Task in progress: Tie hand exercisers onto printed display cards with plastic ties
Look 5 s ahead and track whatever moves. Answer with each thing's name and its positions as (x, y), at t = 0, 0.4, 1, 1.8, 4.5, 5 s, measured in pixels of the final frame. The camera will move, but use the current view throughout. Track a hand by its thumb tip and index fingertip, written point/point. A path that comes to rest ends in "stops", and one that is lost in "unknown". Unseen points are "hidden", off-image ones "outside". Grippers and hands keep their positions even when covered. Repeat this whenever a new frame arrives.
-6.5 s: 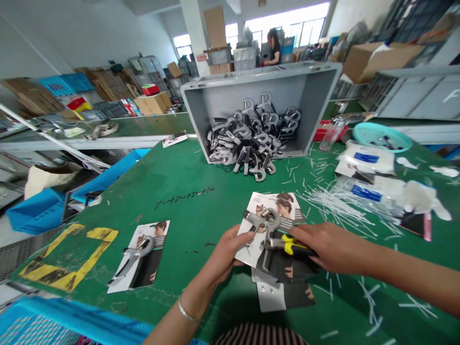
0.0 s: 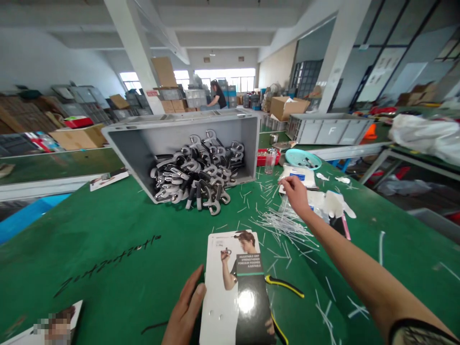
printed display card: (236, 287) (236, 287) (236, 287) (223, 286) hidden (190, 307)
white plastic tie: (282, 182) (255, 280) (228, 281) (230, 270) (185, 303) hidden
left hand: (200, 283)/(202, 268) (221, 275)/(233, 258) (221, 286)/(221, 278) (195, 284)/(194, 278) unknown
right hand: (282, 181)/(279, 184) (235, 261)/(233, 254) (230, 270)/(233, 278) (227, 266)/(232, 274) (194, 297)/(183, 306) (187, 301)/(188, 302)

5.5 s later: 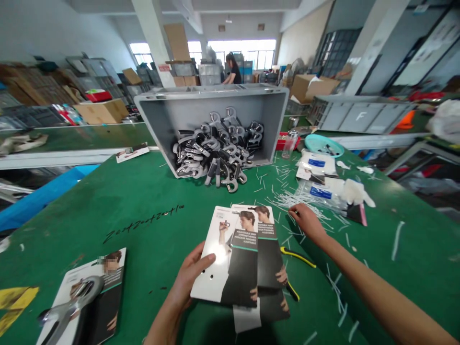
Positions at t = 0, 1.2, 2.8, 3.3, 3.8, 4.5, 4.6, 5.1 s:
printed display card: (229, 257) (240, 250) hidden (256, 294) (250, 288) (250, 258) (252, 254) (251, 290)
white plastic tie: (289, 211) (285, 197) (251, 224) (236, 243) (233, 235) (236, 238) (235, 238) (226, 245)
left hand: (216, 253)/(216, 240) (203, 262)/(208, 255) unknown
right hand: (289, 211)/(289, 213) (288, 192)/(289, 194) (243, 250)/(241, 241) (235, 244)/(236, 246) (231, 241)/(235, 245) (236, 250)/(232, 242) (236, 250)/(232, 241) (231, 245)/(227, 247)

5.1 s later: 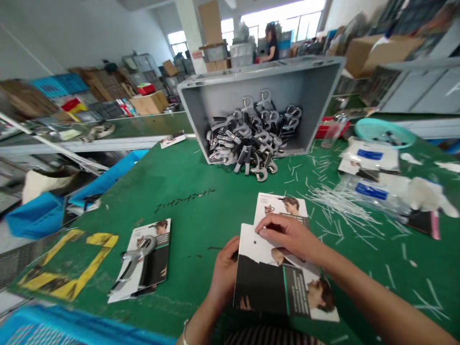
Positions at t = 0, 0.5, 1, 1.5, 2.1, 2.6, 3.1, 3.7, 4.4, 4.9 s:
printed display card: (282, 276) (284, 279) (283, 278) (279, 238) (286, 240) (287, 245) stops
gray and black hand exerciser: hidden hidden hidden hidden hidden (290, 155) (284, 230) (285, 236) (282, 230) (283, 233)
white plastic tie: (257, 230) (256, 230) (270, 251) (261, 250) (275, 254) (290, 262) stops
left hand: (254, 254)/(257, 245) (253, 252)/(256, 245) (245, 244)/(241, 233) (248, 247)/(241, 236) (254, 255)/(248, 240) (238, 223)/(235, 205) (266, 227)/(270, 215) (269, 235)/(276, 223) (265, 228)/(270, 220) (285, 208)/(290, 203)
right hand: (264, 231)/(260, 232) (264, 233)/(261, 236) (254, 256)/(254, 252) (314, 213)/(306, 210) (272, 162)/(266, 162) (303, 165)/(297, 172) (303, 232)/(303, 249) (298, 248)/(296, 220) (297, 238)/(291, 222) (298, 244)/(286, 237)

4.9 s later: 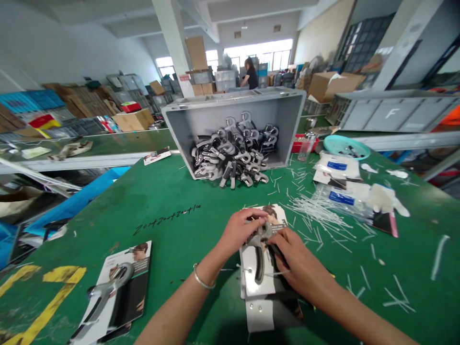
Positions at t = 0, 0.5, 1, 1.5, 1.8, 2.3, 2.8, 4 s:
gray and black hand exerciser: (263, 244) (265, 249) (265, 251) (267, 252) (265, 253) (264, 252) (265, 252) (262, 254)
white plastic tie: (264, 230) (264, 241) (266, 242) (268, 241) (266, 243) (265, 243) (265, 243) hidden
white plastic tie: (270, 274) (270, 274) (270, 274) (270, 274) (270, 274) (270, 274) (270, 274) (261, 281)
left hand: (264, 220)/(269, 214) (264, 227)/(269, 225) (265, 236)/(269, 237) (266, 241)/(270, 241) (265, 241)/(270, 240) (264, 240)/(268, 239) (265, 246)/(270, 246) (266, 293)/(248, 267)
right hand: (278, 254)/(267, 249) (271, 250)/(266, 251) (270, 242)/(270, 248) (271, 245)/(273, 250) (269, 249)/(270, 255) (269, 249)/(270, 254) (267, 247)/(269, 253) (275, 271)/(274, 275)

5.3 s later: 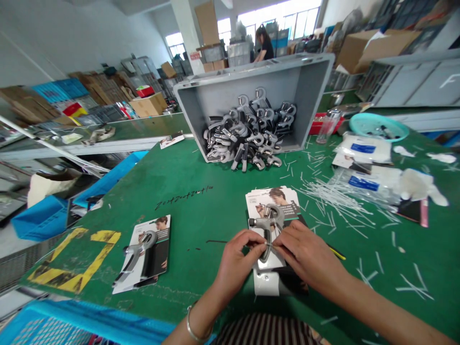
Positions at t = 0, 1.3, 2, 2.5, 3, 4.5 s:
yellow and black cutting pliers: (335, 253) (335, 253) (317, 258) (332, 258) (303, 236) (266, 238)
printed display card: (275, 235) (275, 235) (275, 230) (249, 227) (265, 228) (227, 191)
gray and black hand exerciser: (271, 226) (271, 226) (270, 225) (249, 224) (264, 224) (223, 193)
white plastic tie: (269, 245) (265, 246) (263, 254) (239, 252) (256, 251) (236, 223)
left hand: (264, 245)/(265, 246) (268, 254)/(264, 240) (256, 233)/(248, 220) (242, 228)/(239, 217) (255, 228)/(253, 218) (226, 210)/(223, 202)
right hand: (274, 246)/(277, 252) (273, 246)/(273, 250) (316, 273)/(323, 240) (341, 267)/(330, 260) (315, 242)/(299, 219) (272, 250)/(267, 222)

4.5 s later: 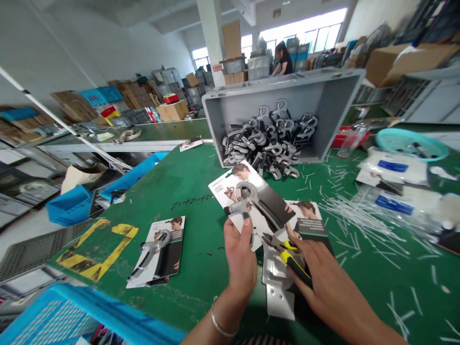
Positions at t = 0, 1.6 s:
yellow and black cutting pliers: (287, 255) (373, 293)
right hand: (293, 268)/(288, 237) (366, 261)/(360, 250)

